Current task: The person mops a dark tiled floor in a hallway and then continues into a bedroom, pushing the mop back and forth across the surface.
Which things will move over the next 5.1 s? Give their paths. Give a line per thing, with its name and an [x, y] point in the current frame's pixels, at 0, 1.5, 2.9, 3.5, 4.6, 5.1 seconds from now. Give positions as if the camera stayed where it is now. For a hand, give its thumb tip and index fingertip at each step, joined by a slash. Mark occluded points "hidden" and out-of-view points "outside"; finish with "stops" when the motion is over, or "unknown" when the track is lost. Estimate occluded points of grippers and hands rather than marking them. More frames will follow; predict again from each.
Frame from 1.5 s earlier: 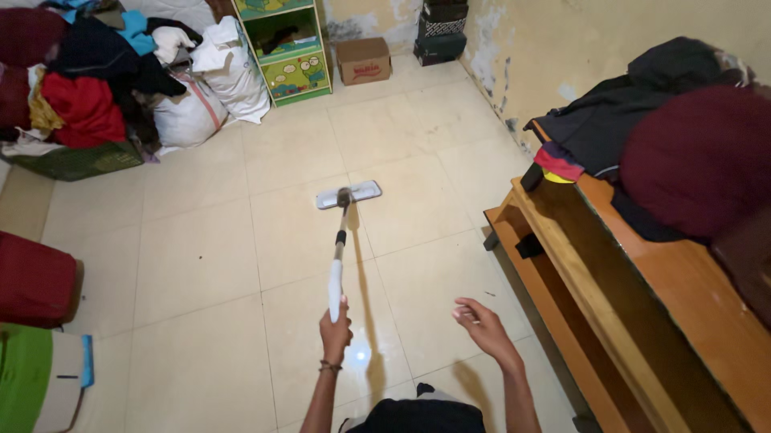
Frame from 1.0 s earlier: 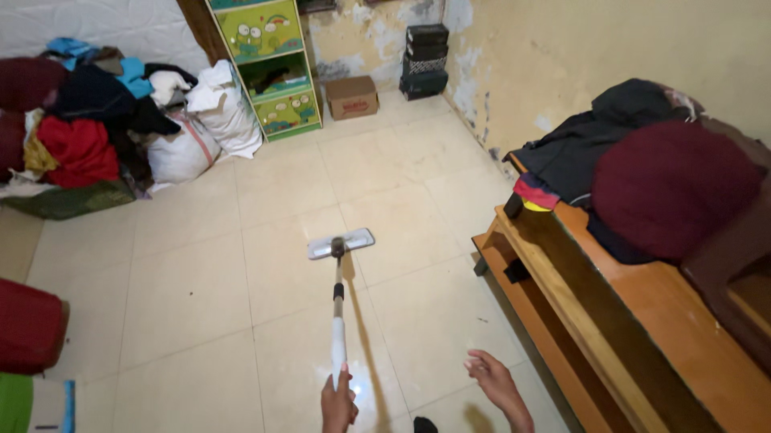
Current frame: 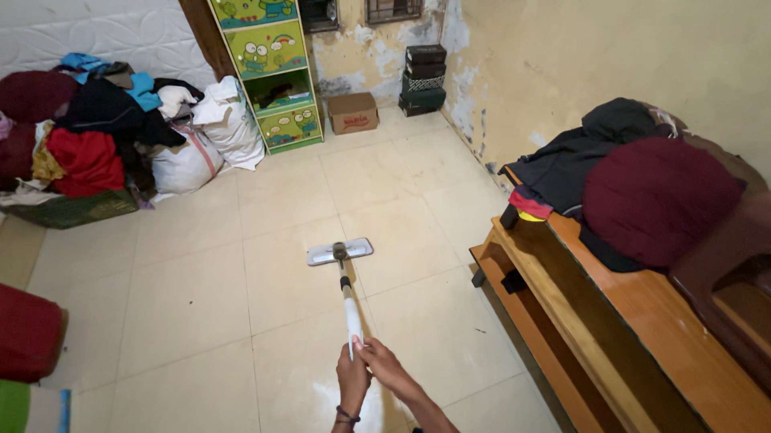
flat spray mop with white handle: [346, 284] [317, 209] [352, 177] [320, 228] [327, 179] [321, 173]
left hand: [357, 340]/[364, 350] [319, 267]/[315, 269] [383, 220]/[378, 229] [316, 284]/[320, 302] [338, 233]/[334, 231] [330, 221]/[330, 227]
right hand: [358, 344]/[358, 344] [395, 245]/[395, 246] [433, 203]/[433, 207] [423, 269]/[422, 268] [426, 246]/[424, 248] [414, 228]/[415, 229]

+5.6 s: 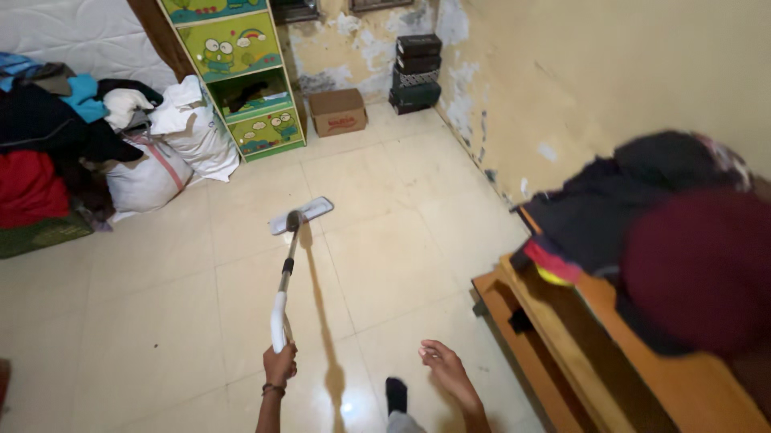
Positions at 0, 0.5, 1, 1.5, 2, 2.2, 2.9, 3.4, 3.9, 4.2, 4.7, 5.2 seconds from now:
flat spray mop with white handle: [288, 266] [287, 340] outside outside [298, 405] [291, 398] outside outside outside outside outside outside
left hand: [293, 337]/[293, 346] [291, 431]/outside outside outside outside outside outside outside outside outside outside outside
right hand: [420, 351]/[420, 344] outside/[419, 427] outside outside outside outside outside outside outside outside outside outside

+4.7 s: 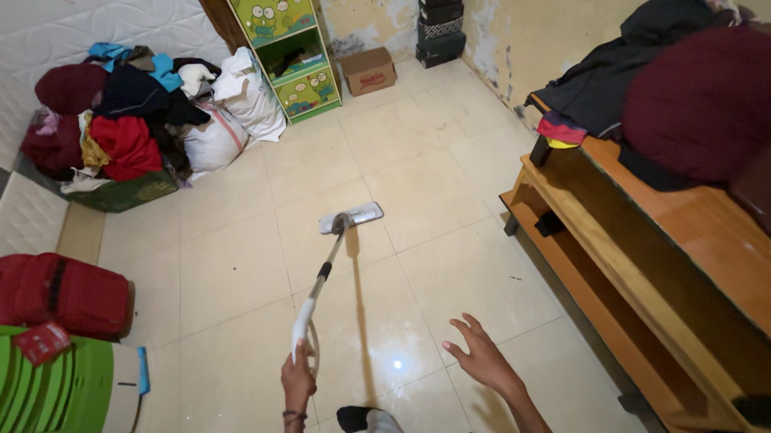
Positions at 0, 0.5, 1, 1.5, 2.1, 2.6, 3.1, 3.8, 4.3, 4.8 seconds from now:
flat spray mop with white handle: [325, 271] [347, 297] [348, 268] [337, 269] [339, 289] [350, 282] [336, 259] [351, 288] [337, 254] [332, 257]
left hand: [299, 341]/[312, 353] [348, 382]/[359, 392] [359, 332]/[370, 344] [338, 336]/[349, 353] [332, 367]/[344, 384] [360, 356]/[371, 368] [336, 317]/[348, 333] [364, 368]/[375, 382] [339, 312]/[350, 327] [335, 321]/[342, 338]
right hand: [446, 344]/[453, 323] [456, 351]/[461, 329] [464, 344]/[468, 321] [475, 353]/[479, 329] [467, 360]/[471, 335] [476, 349]/[479, 327] [459, 355]/[462, 333] [464, 359]/[467, 338] [467, 343]/[470, 323] [460, 341]/[463, 322]

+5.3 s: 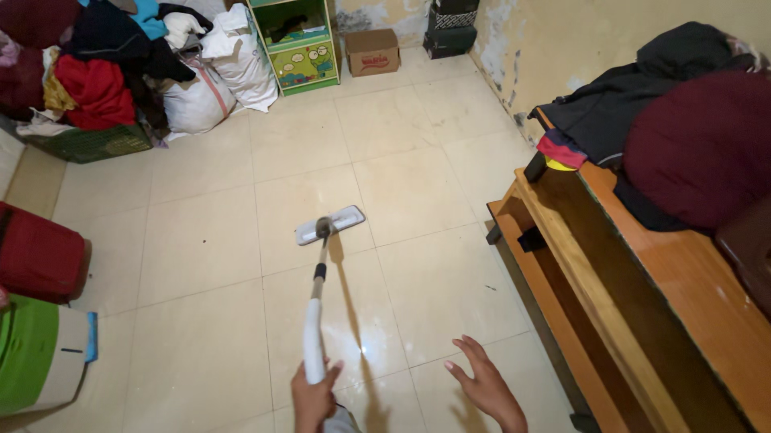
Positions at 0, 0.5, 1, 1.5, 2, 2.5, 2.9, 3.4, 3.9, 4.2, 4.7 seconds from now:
flat spray mop with white handle: [319, 272] [315, 241] [322, 271] [329, 275] [316, 222] [329, 245] [305, 184] [286, 170] [282, 89] [284, 87] [266, 140]
left hand: [340, 363]/[329, 362] [331, 314]/[320, 310] [346, 361]/[338, 363] [355, 375]/[345, 372] [332, 283]/[328, 288] [344, 336]/[344, 322] [237, 282]/[232, 274] [194, 326]/[188, 319] [198, 160]/[192, 147] [195, 135]/[191, 124] [164, 185]/[166, 176]
right hand: [449, 363]/[455, 342] [438, 363]/[445, 341] [448, 371]/[455, 347] [430, 368]/[436, 346] [408, 339]/[413, 323] [343, 319]/[362, 295] [323, 227]/[331, 217] [315, 239]/[326, 213] [301, 135]/[310, 117] [296, 131]/[305, 126] [268, 203]/[280, 204]

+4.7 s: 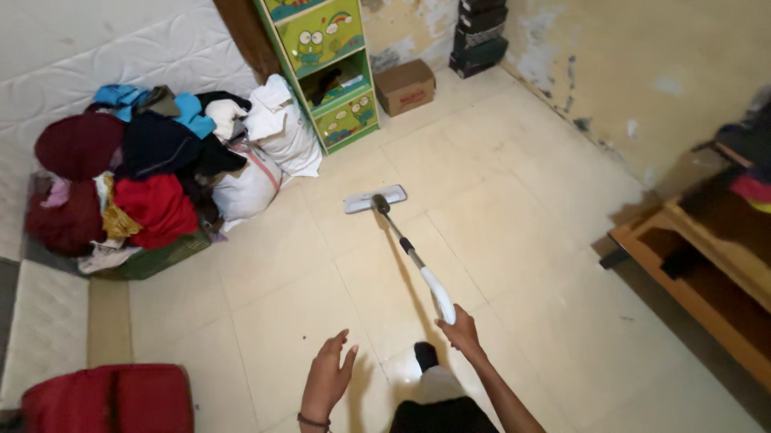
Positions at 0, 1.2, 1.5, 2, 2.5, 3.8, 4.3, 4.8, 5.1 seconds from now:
flat spray mop with white handle: [407, 245] [553, 343] [559, 356] [516, 322] [437, 280] [384, 233] [398, 327] [437, 364] [487, 422]
left hand: [353, 349]/[345, 333] outside/[518, 423] outside/[540, 424] outside outside [303, 357]/[298, 344] outside/[276, 422] outside outside
right hand: [437, 320]/[446, 316] outside/[626, 421] outside [582, 402]/[580, 389] [470, 344]/[476, 343] [418, 301]/[425, 302] [441, 423]/[455, 414] outside outside

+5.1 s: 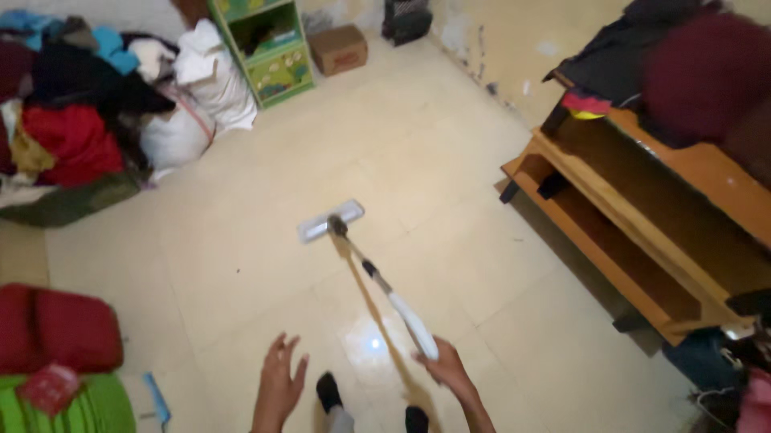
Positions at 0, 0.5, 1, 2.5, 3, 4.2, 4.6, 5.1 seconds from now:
flat spray mop with white handle: [370, 268] [367, 272] [322, 246] [283, 115] [282, 160] [402, 306] [390, 302] [343, 249]
left hand: [306, 360]/[296, 340] [314, 364]/[309, 353] [246, 346]/[239, 333] [213, 218]/[215, 212] [190, 249]/[188, 241] [363, 400]/[364, 388] [373, 403]/[371, 390] [288, 412]/[284, 401]
right hand: [414, 355]/[420, 349] [407, 358]/[414, 347] [339, 323]/[350, 313] [296, 161]/[302, 157] [296, 213]/[306, 213] [472, 390]/[479, 380] [453, 386]/[456, 371] [382, 311]/[389, 299]

